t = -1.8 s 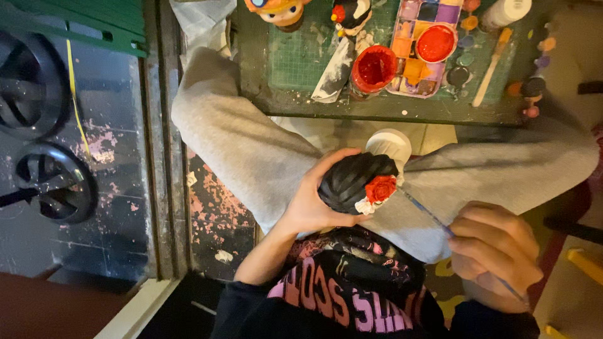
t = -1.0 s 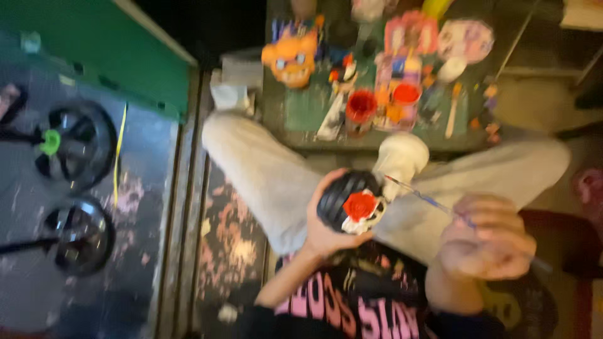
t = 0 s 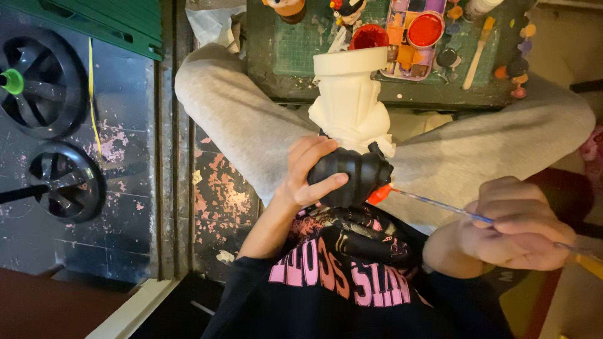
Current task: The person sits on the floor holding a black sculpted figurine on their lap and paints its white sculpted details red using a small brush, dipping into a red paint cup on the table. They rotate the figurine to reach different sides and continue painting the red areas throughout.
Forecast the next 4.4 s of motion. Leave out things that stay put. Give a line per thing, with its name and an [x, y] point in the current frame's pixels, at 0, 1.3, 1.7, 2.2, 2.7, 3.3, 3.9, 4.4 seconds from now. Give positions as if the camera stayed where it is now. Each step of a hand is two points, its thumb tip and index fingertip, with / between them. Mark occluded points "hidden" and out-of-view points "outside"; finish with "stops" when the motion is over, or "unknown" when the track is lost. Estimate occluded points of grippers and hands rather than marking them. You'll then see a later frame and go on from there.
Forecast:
black and white figurine with red rose: [351, 132] [357, 135] [381, 154] [388, 160] [382, 168] [337, 129] [337, 124] [335, 123]
thin blue paintbrush: [490, 221] [530, 64] [481, 65] [472, 63] [439, 50] [479, 227] [452, 218] [448, 219]
left hand: [342, 175]/[345, 173] [353, 196]/[309, 131] [361, 216]/[342, 138] [309, 126]/[388, 129] [410, 144]/[418, 153] [339, 109]/[334, 91] [355, 118]/[345, 101] [349, 117]/[339, 97]
right hand: [534, 240]/[514, 217] [525, 124]/[528, 99] [501, 93]/[480, 80] [490, 88]/[467, 82] [474, 82]/[452, 72] [556, 266]/[497, 234] [467, 239]/[453, 211] [457, 230]/[447, 207]

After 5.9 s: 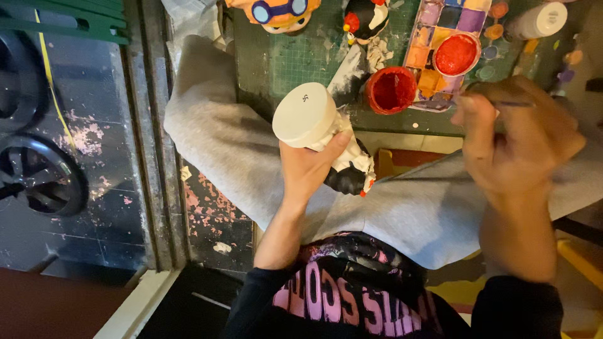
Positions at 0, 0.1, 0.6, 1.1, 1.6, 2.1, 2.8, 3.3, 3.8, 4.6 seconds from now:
black and white figurine with red rose: [330, 141] [331, 140] [332, 142] [329, 135] [349, 161] [357, 168] [357, 168] [360, 163] [358, 158] [356, 155]
thin blue paintbrush: [490, 103] [476, 95] [440, 82] [457, 161] [473, 236] [475, 239] [465, 259] [436, 282] [409, 285] [394, 280]
left hand: [347, 133]/[336, 118] [348, 133]/[337, 118] [349, 130]/[338, 116] [345, 121]/[335, 107] [379, 154]/[366, 133] [394, 166]/[377, 138] [398, 170]/[369, 119] [399, 165]/[359, 114] [398, 157]/[360, 108] [394, 143]/[360, 101]
right hand: [481, 97]/[476, 109] [466, 85]/[468, 103] [436, 70]/[443, 93] [576, 115]/[533, 129] [516, 260]/[482, 225] [500, 258]/[474, 222] [487, 288]/[466, 245] [435, 308]/[435, 266] [391, 300]/[411, 274] [379, 295]/[396, 273]

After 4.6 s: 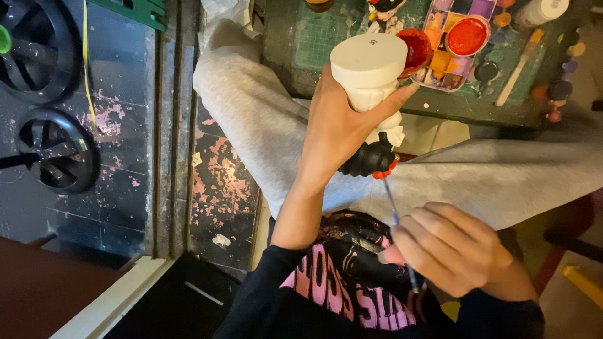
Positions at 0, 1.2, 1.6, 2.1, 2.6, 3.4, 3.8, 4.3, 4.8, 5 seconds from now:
black and white figurine with red rose: [370, 109] [370, 109] [366, 110] [362, 114] [358, 115] stops
thin blue paintbrush: [400, 232] [415, 233] [459, 236] [456, 242] [452, 234] [460, 238] [450, 251] [440, 248] stops
left hand: [407, 94]/[377, 58] [407, 93]/[375, 60] [397, 90]/[388, 69] [386, 89]/[385, 79] [380, 93]/[379, 83] [375, 96]/[375, 90] [374, 94]/[373, 88] [372, 95]/[372, 88] [375, 96]/[374, 87] [377, 98]/[376, 89]
right hand: [385, 247]/[403, 224] [393, 250]/[413, 224] [457, 265]/[456, 227] [471, 288]/[459, 238] [467, 279]/[455, 236] [471, 277]/[456, 233] [454, 284]/[446, 243] [454, 287]/[445, 243] [458, 293]/[448, 246] [448, 290]/[442, 243]

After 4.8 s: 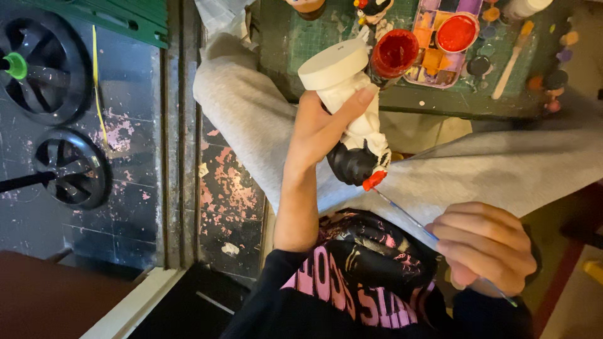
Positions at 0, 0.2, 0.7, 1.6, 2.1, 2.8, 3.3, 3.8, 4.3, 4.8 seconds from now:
thin blue paintbrush: [442, 243] [441, 240] [437, 246] [445, 231] [455, 217] [459, 214] [451, 223] [439, 229] [432, 227] [444, 225]
left hand: [367, 93]/[367, 85] [369, 95]/[369, 87] [369, 99]/[367, 90] [390, 129]/[376, 104] [393, 133]/[377, 103] [393, 135]/[379, 104] [394, 132]/[379, 101] [391, 131]/[377, 103] stops
right hand: [459, 283]/[448, 237] [449, 280]/[441, 234] [452, 280]/[442, 235] [444, 244]/[444, 220] [457, 225]/[454, 204] [457, 219]/[451, 201] [441, 223]/[441, 207] [437, 244]/[440, 219] [421, 244]/[436, 222] [438, 240]/[450, 217]

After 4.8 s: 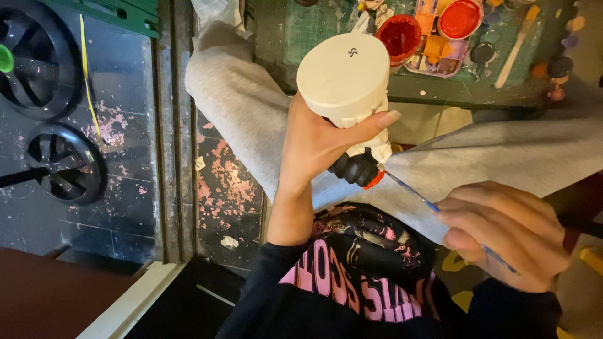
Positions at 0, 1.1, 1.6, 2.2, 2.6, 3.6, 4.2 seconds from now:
black and white figurine with red rose: [353, 111] [352, 112] [354, 113] [359, 105] [396, 101] [523, 168] [528, 220]
thin blue paintbrush: [448, 217] [477, 225] [477, 227] [482, 234] [496, 273] outside outside
left hand: [391, 120]/[376, 91] [377, 110]/[373, 77] [379, 112]/[375, 77] [375, 91]/[370, 61] [394, 57]/[407, 46] [576, 130]/[580, 124] [602, 189]/[589, 191]
right hand: [441, 232]/[453, 209] [498, 246]/[480, 224] [489, 243]/[474, 224] [503, 255]/[489, 228] [510, 304]/[505, 267] outside outside

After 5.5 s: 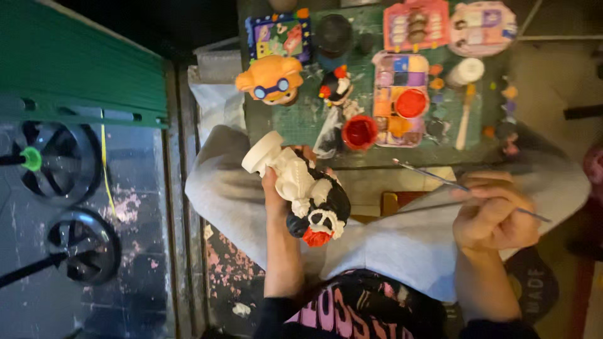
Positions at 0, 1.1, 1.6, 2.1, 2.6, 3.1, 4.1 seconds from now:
black and white figurine with red rose: [301, 190] [306, 190] [306, 190] [310, 196] [312, 209] [301, 213] [316, 207]
thin blue paintbrush: [469, 190] [402, 132] [403, 137] [407, 162] [426, 220] [404, 315] [455, 270]
left hand: [267, 171]/[298, 154] [282, 182]/[305, 158] [281, 182]/[308, 157] [276, 175]/[314, 156] [268, 187]/[312, 163] [262, 191]/[308, 164] [278, 184]/[314, 157]
right hand: [504, 202]/[488, 187] [407, 112]/[414, 140] [411, 121]/[421, 147] [435, 175]/[417, 166] [456, 279]/[425, 252] outside outside/[530, 303]

